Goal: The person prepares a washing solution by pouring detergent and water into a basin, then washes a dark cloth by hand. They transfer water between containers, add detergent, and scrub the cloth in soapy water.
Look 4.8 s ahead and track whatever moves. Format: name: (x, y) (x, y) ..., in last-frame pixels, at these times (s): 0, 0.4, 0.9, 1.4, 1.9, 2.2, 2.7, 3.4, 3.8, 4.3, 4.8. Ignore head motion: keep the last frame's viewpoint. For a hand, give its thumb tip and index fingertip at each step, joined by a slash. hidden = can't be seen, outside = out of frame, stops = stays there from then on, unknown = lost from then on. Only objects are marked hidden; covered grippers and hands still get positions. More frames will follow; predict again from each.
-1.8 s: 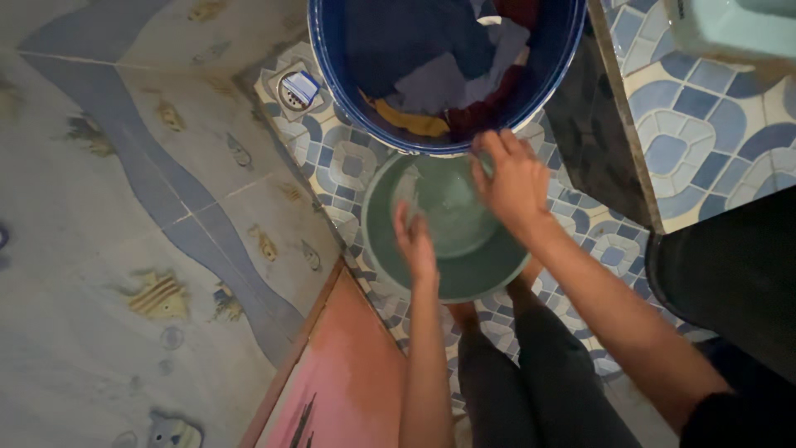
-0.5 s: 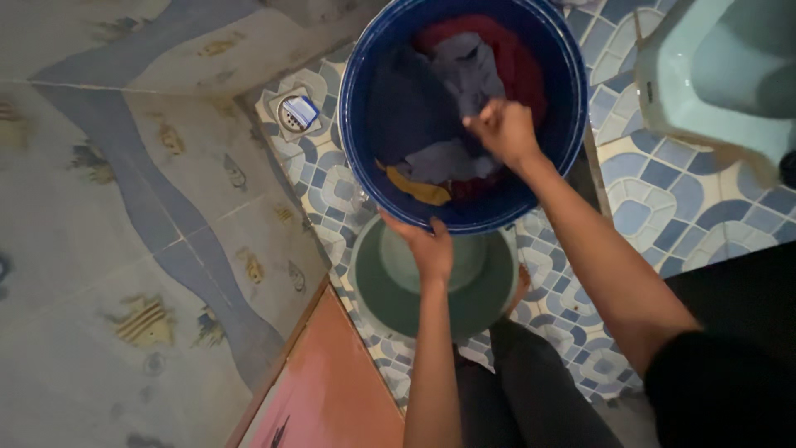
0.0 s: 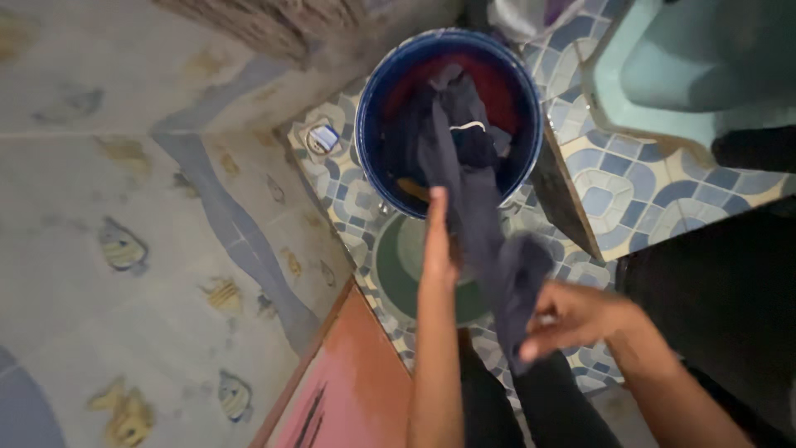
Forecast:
gray-blue cloth garment: (483, 218) (531, 206) (619, 247) outside outside outside outside outside outside outside outside
large bright green basin: hidden hidden outside outside outside outside (654, 179) (615, 219) (592, 224) (715, 223) (715, 223)
left hand: (448, 202)/(446, 198) (549, 300)/(562, 274) (579, 249)/(572, 233) outside outside (730, 216)/(660, 169) (558, 318)/(519, 283) (551, 317)/(518, 291) (534, 278)/(485, 303) (755, 196)/(728, 157) outside
right hand: (535, 351)/(536, 345) (640, 243)/(599, 211) (692, 347)/(695, 290) outside outside outside outside outside outside outside outside

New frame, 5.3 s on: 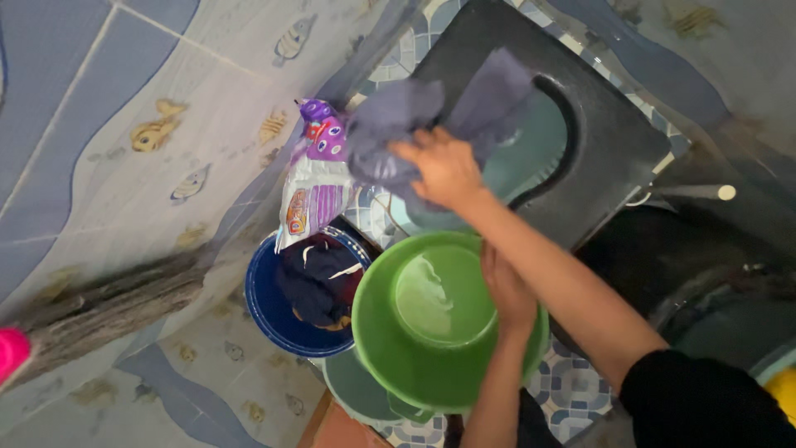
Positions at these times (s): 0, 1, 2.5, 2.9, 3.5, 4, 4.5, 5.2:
gray-blue cloth garment: (417, 134) (574, 206) (377, 226) (353, 288) (296, 302) stops
black U-shaped stool: (553, 106) (553, 106) (553, 106) (553, 106) (553, 106) (541, 126) (541, 118) (625, 239)
left hand: (529, 248)/(510, 224) (541, 270)/(522, 243) (390, 311)/(392, 298) (376, 352)/(379, 336) (351, 372)/(351, 355) (518, 258)/(485, 236) (532, 238)/(502, 217) (565, 415)/(538, 355)
right hand: (417, 187)/(392, 147) (613, 223)/(648, 195) (401, 222)/(385, 209) (344, 315)/(337, 292) (412, 321)/(413, 304) (571, 218)/(561, 212) (566, 223)/(569, 206) (612, 390)/(619, 338)

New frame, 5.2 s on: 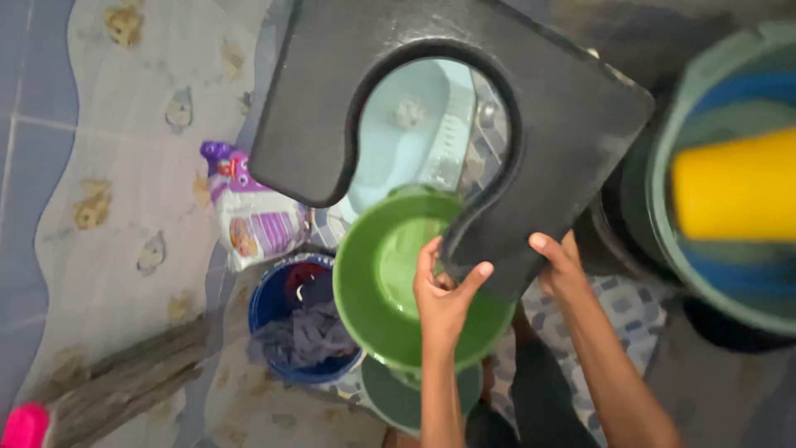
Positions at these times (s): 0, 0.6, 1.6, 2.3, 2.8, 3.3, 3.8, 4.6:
black U-shaped stool: (460, 106) (591, 319) outside (622, 384) (627, 392) (608, 383) (619, 367) (619, 367)
left hand: (487, 265)/(451, 234) outside outside outside/(585, 416) (583, 441)/(577, 407) (544, 424)/(546, 390) (557, 418)/(557, 385) (460, 388)/(463, 388)
right hand: (538, 237)/(540, 200) outside/(616, 440) outside (559, 442)/(560, 432) (567, 443)/(558, 428) (579, 447)/(567, 438) (570, 429)/(585, 427) (491, 341)/(505, 324)

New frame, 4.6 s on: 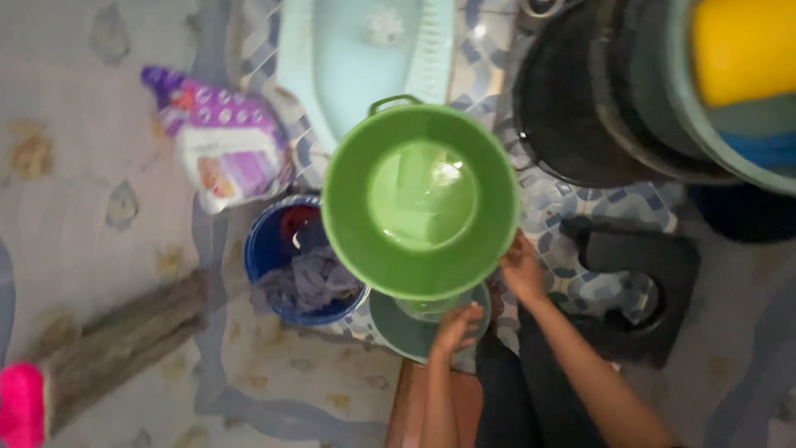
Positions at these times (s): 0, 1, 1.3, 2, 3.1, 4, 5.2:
large bright green basin: (420, 202) (433, 166) (427, 171) (436, 173) stops
purple and white detergent bag: (224, 139) (224, 139) (224, 139) hidden (267, 156) (259, 171) (373, 236)
left hand: (472, 306)/(475, 308) (511, 269)/(514, 267) (464, 292)/(463, 285) (451, 355)/(445, 347) (224, 185)/(209, 187) (46, 287)/(83, 253) (344, 404)/(344, 380)
right hand: (501, 257)/(514, 239) (502, 178)/(494, 132) (449, 238)/(431, 221) (439, 311)/(426, 304) (334, 216)/(322, 216) (310, 252)/(303, 223) (402, 278)/(380, 250)

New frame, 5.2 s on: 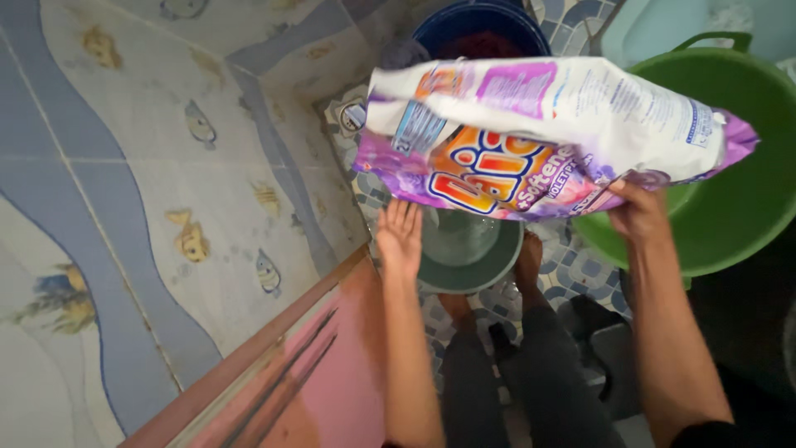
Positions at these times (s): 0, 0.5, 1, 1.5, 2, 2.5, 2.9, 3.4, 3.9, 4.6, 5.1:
purple and white detergent bag: (541, 137) (564, 177) (593, 187) (572, 171) (489, 186) (517, 180) (525, 182) (538, 170) (539, 180) (500, 194) (511, 180)
left hand: (379, 211)/(399, 195) (417, 209)/(431, 202) (435, 214)/(457, 198) (437, 224)/(451, 212) (426, 239)/(440, 229) (430, 236)/(444, 219) (432, 227)/(447, 212) (435, 235)/(449, 220) (432, 237)/(446, 223) (437, 236)/(451, 223) (434, 243)/(448, 230)
right hand: (614, 185)/(617, 148) (631, 189)/(640, 138) (690, 154)/(686, 135) (634, 136)/(658, 104) (562, 161)/(558, 149) (582, 146)/(629, 137) (597, 142)/(648, 130) (617, 147)/(668, 130) (610, 152)/(660, 138) (550, 177)/(566, 163) (557, 147)/(599, 136)

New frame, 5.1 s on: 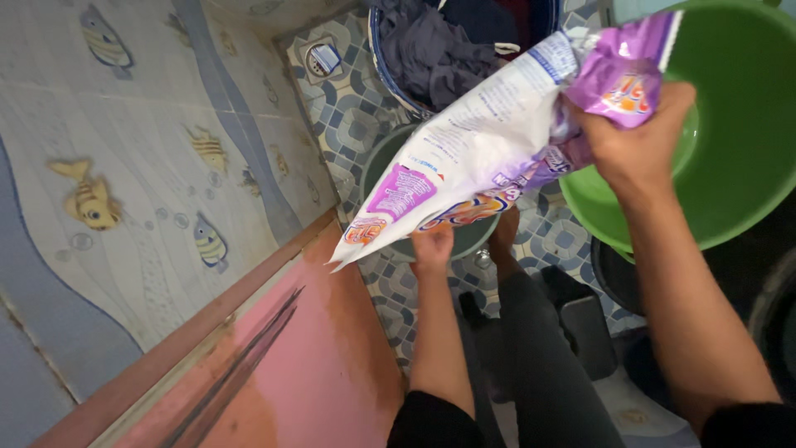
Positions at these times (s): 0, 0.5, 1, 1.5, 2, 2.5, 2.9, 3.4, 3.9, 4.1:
purple and white detergent bag: (504, 139) (483, 148) (519, 113) (524, 12) outside outside stops
left hand: (411, 207)/(426, 194) (417, 201)/(435, 184) (418, 201)/(426, 193) (401, 129)/(410, 116) outside outside outside (530, 187)/(557, 180) (686, 280)/(710, 287) (774, 292)/(795, 303)
right hand: (574, 100)/(626, 88) (562, 123)/(607, 118) (618, 49)/(668, 47) outside outside outside (616, 3)/outside (592, 205)/(582, 188) outside/(790, 341) outside

